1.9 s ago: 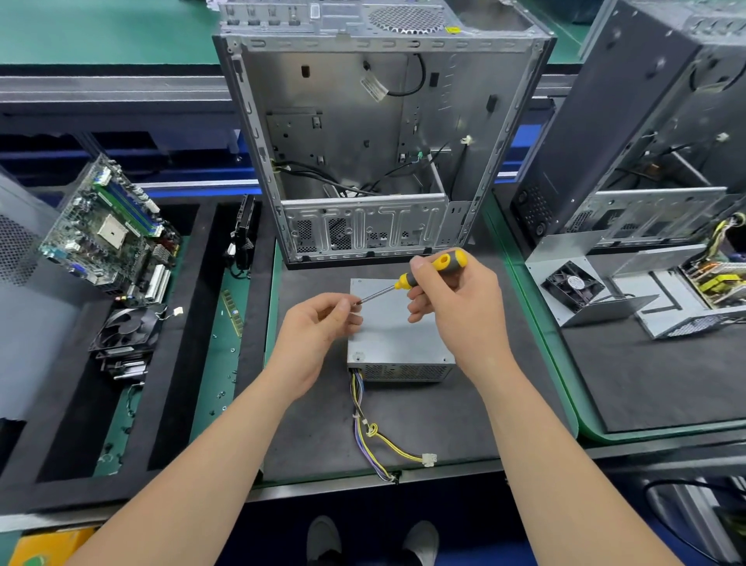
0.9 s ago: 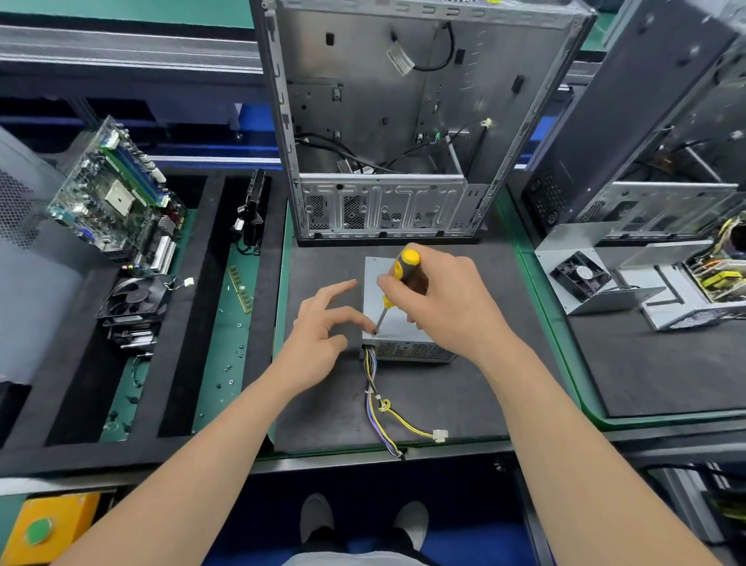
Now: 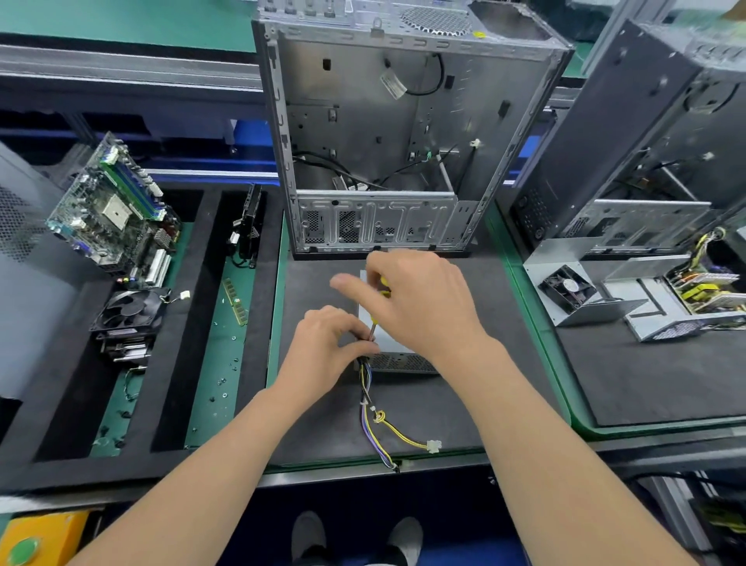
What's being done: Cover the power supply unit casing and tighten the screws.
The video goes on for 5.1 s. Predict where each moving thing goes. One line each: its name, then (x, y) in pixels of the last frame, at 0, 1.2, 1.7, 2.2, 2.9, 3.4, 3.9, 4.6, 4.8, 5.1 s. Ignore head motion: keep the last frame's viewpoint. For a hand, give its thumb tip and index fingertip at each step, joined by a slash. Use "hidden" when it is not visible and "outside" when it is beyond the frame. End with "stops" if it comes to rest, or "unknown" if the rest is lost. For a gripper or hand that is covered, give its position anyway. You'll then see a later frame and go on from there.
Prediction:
yellow and gray screwdriver: (381, 298) (373, 305) (383, 303) (383, 308) (383, 299) (376, 302) (386, 302) (274, 313) (275, 319) (277, 318)
small screw: hidden hidden (368, 347) (369, 345) (375, 346) (379, 346) (385, 348) (354, 346) (347, 345) (347, 345)
left hand: (376, 345)/(369, 343) (372, 334)/(377, 323) (375, 322)/(389, 310) (382, 317)/(392, 308) (380, 306)/(391, 313) (371, 292)/(394, 304) (356, 286)/(372, 284) (196, 364)/(218, 351) (203, 361)/(223, 346) (203, 356)/(225, 351)
right hand: (338, 281)/(387, 297) (374, 299)/(364, 297) (366, 295)/(377, 295) (372, 297)/(378, 295) (366, 286)/(390, 291) (388, 290)/(369, 280) (379, 281)/(389, 269) (273, 327)/(283, 328) (269, 339)/(278, 330) (273, 335)/(282, 330)

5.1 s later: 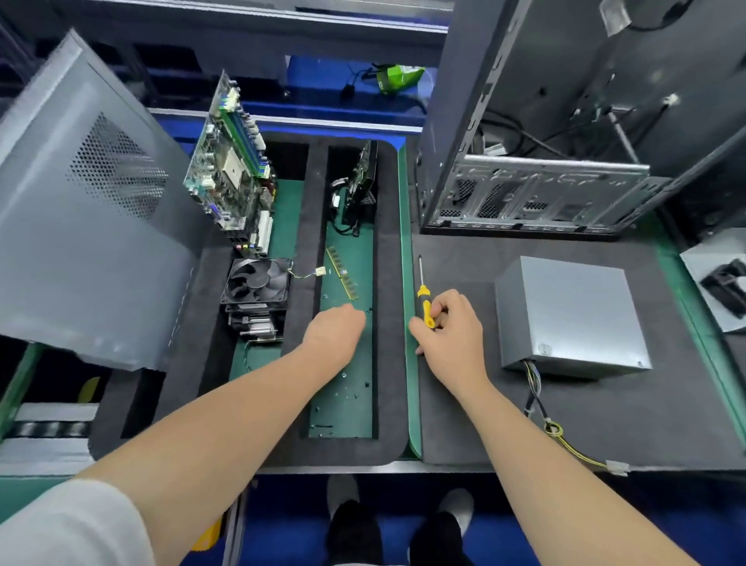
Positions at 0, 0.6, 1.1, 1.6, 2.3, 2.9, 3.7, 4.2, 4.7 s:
yellow and gray screwdriver: (425, 306) (448, 278) outside outside outside outside outside outside outside
small screw: hidden (387, 289) (616, 300) (707, 333) (704, 359) (692, 374) (689, 372) (694, 370) hidden
left hand: (326, 335)/(343, 329) (378, 302)/(382, 296) (597, 323)/(615, 320) (681, 345)/(716, 347) (657, 359)/(661, 359) (642, 362)/(668, 367) (615, 352)/(655, 367) (665, 369)/(652, 367) (652, 360)/(661, 362)
right hand: (418, 324)/(434, 320) (454, 283)/(454, 274) outside outside outside outside outside outside outside

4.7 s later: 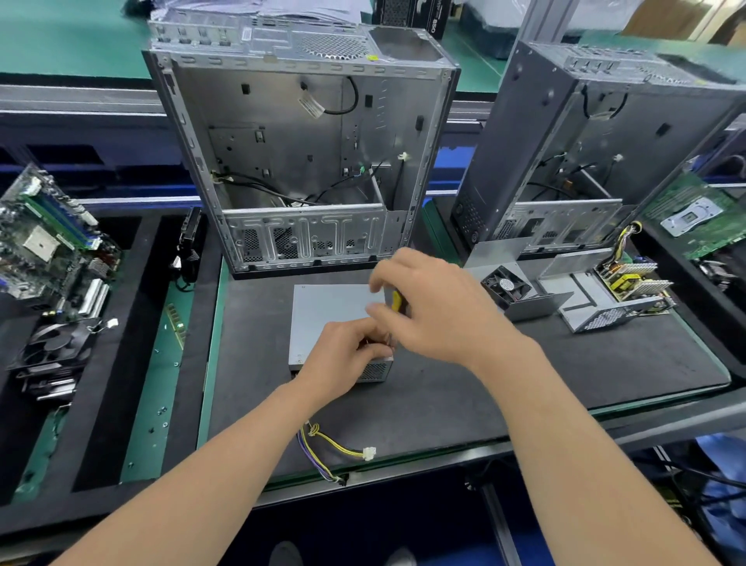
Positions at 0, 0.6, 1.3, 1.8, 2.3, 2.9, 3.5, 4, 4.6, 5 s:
yellow and gray screwdriver: (395, 309) (393, 318) (399, 317) (400, 320) (403, 320) (394, 305) hidden hidden (368, 321) (230, 384)
gray power supply unit with cables: (340, 331) (340, 331) (340, 331) (340, 331) (340, 331) (340, 331) (339, 332) (340, 308) (343, 300) (343, 293)
left hand: (385, 351)/(386, 351) (384, 340)/(398, 343) (400, 335)/(393, 313) (400, 326)/(401, 321) (400, 318)/(409, 327) (395, 311)/(402, 308) (310, 371)/(315, 395) (279, 283)/(279, 306) (312, 287)/(317, 280) (221, 397)/(217, 387)
right hand: (374, 302)/(384, 301) (396, 315)/(382, 306) (370, 288)/(427, 297) (371, 286)/(431, 307) (373, 288)/(412, 303) (372, 288)/(384, 285) (347, 307)/(355, 285) (355, 288)/(390, 301) (379, 289)/(369, 281) (230, 375)/(243, 370)

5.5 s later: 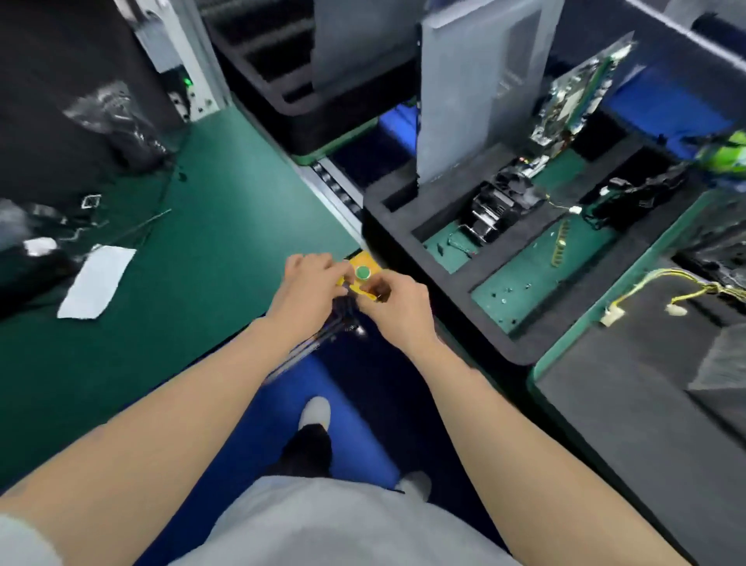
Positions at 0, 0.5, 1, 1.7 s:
yellow and gray screwdriver: (356, 288) (248, 250) (244, 237) (249, 244)
left hand: (342, 288)/(347, 283) (239, 251)/(249, 249) (274, 242)/(279, 239) (352, 273)/(354, 266)
right hand: (360, 301)/(362, 295) (258, 263)/(263, 262) (275, 257)/(287, 246) (357, 269)/(369, 279)

